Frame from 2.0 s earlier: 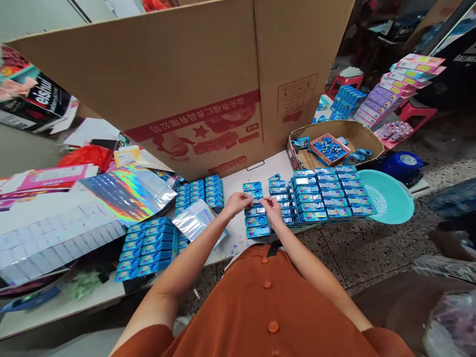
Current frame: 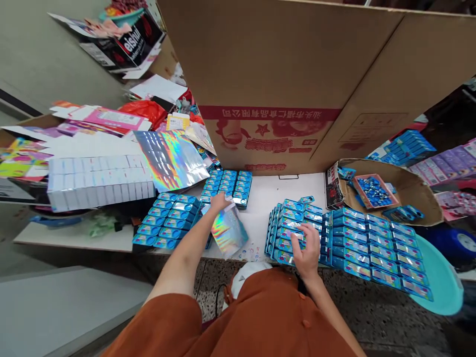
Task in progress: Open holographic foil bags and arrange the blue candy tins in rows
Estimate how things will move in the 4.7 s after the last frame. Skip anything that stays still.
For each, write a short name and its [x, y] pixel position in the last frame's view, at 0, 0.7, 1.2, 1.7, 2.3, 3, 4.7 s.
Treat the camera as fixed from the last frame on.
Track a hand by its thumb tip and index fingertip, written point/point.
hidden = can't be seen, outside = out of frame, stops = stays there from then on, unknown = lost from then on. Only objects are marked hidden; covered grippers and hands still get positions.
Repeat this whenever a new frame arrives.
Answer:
holographic foil sticker sheet: [227, 229] [226, 268] [236, 268] [243, 284] [236, 276] [243, 279] hidden
left hand: [234, 202]/[229, 194] [213, 232]/[211, 211] [231, 236]/[224, 233] [228, 239]/[230, 235] [232, 242]/[228, 245] [235, 251]/[239, 240] unknown
right hand: [295, 235]/[298, 228] [234, 242]/[231, 234] [247, 238]/[243, 229] [244, 246]/[238, 230] [245, 247]/[244, 232] [245, 248]/[244, 247] [305, 220]/[302, 222]

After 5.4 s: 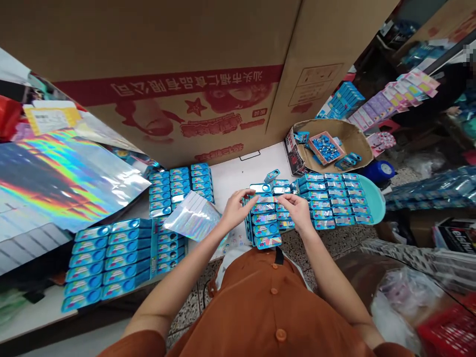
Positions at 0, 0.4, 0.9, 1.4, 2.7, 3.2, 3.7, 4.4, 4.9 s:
holographic foil sticker sheet: [193, 217] [193, 217] [193, 217] [193, 217] [204, 227] [205, 227] [207, 227] [195, 336] [201, 335]
left hand: [256, 198]/[256, 193] [262, 193]/[261, 188] [264, 195]/[260, 191] [261, 195]/[259, 186] [211, 201]/[206, 198] unknown
right hand: [279, 198]/[278, 200] [280, 196]/[279, 198] [279, 196]/[279, 197] [277, 195]/[277, 197] [277, 198]/[279, 199] [292, 207]/[293, 209] [296, 207]/[295, 200] [208, 285]/[207, 280] [209, 275]/[207, 268]

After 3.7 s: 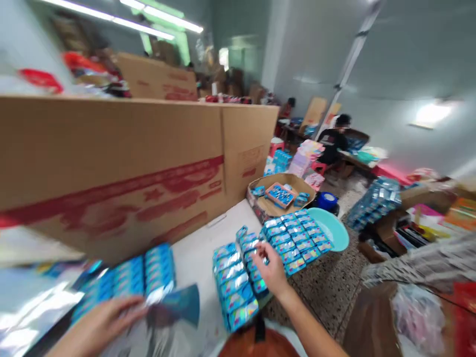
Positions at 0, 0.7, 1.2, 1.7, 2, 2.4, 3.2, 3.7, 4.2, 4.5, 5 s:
holographic foil sticker sheet: [164, 322] outside outside outside outside outside outside outside outside outside outside
left hand: [150, 311]/[155, 309] outside outside outside outside outside outside outside outside outside outside
right hand: [256, 255]/[254, 249] outside outside outside outside outside outside outside outside outside outside

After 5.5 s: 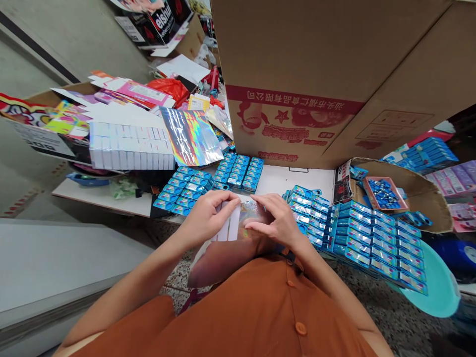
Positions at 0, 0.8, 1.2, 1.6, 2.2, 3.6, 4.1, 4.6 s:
holographic foil sticker sheet: [233, 241] [234, 240] [232, 246] [237, 235] [228, 180] [222, 167] stops
holographic sticker strip: hidden hidden hidden [252, 206] [317, 196] [310, 192] stops
left hand: [241, 203]/[241, 209] [247, 216]/[247, 216] [246, 213]/[250, 215] [240, 201]/[241, 207] [237, 158]/[235, 162] [307, 189]/[304, 182] stops
right hand: [246, 227]/[249, 200] [253, 217]/[248, 209] [255, 220]/[245, 212] [251, 221]/[244, 219] [327, 200]/[325, 200] [316, 197]/[315, 199] [313, 198]/[314, 199] [310, 193]/[311, 196]

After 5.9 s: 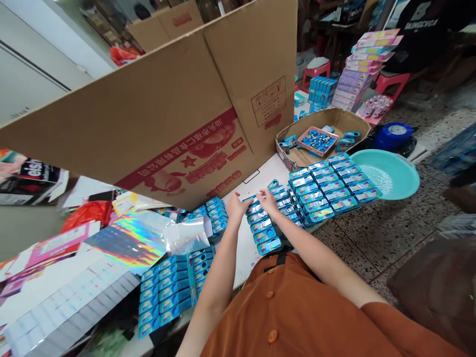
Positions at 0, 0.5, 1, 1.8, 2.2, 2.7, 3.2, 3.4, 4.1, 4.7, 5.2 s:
stack of blue candy tins with foil labels: [263, 227] [263, 227] [260, 224] [259, 227] [259, 230] [283, 208] stops
left hand: [251, 201]/[240, 198] [237, 209]/[233, 210] [250, 225]/[262, 221] [249, 222]/[261, 218] [249, 227]/[262, 221] [273, 203]/[285, 202] [274, 207]/[279, 205] [262, 222]/[260, 212] [256, 273]/[255, 271] [228, 232]/[222, 235] [233, 222]/[221, 235]
right hand: [257, 195]/[259, 192] [267, 198]/[266, 201] [274, 221]/[268, 215] [270, 223]/[267, 215] [272, 225]/[268, 215] unknown

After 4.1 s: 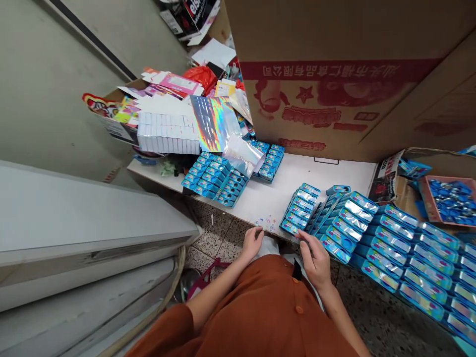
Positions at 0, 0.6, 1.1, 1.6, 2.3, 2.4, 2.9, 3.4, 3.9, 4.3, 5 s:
stack of blue candy tins: [271, 163] [271, 163] [270, 162] [273, 162] [266, 185] [264, 192] [261, 205] [261, 212] [261, 211] [254, 216] [312, 211]
left hand: [263, 233]/[263, 230] [267, 183]/[260, 180] [274, 179]/[258, 178] [280, 180]/[264, 176] [269, 205]/[254, 199] [267, 213]/[253, 206] [265, 225]/[251, 216] [249, 228]/[244, 220] [254, 208]/[262, 211] [248, 215]/[253, 216] [302, 206]/[303, 207]
right hand: [301, 246]/[297, 234] [276, 214]/[272, 208] [283, 222]/[280, 217] [282, 240]/[280, 234] [287, 260]/[283, 258] [287, 262]/[283, 260] [280, 262]/[277, 261] [266, 232]/[269, 229] [264, 214]/[267, 211] [257, 221]/[263, 216] [303, 219]/[315, 213]

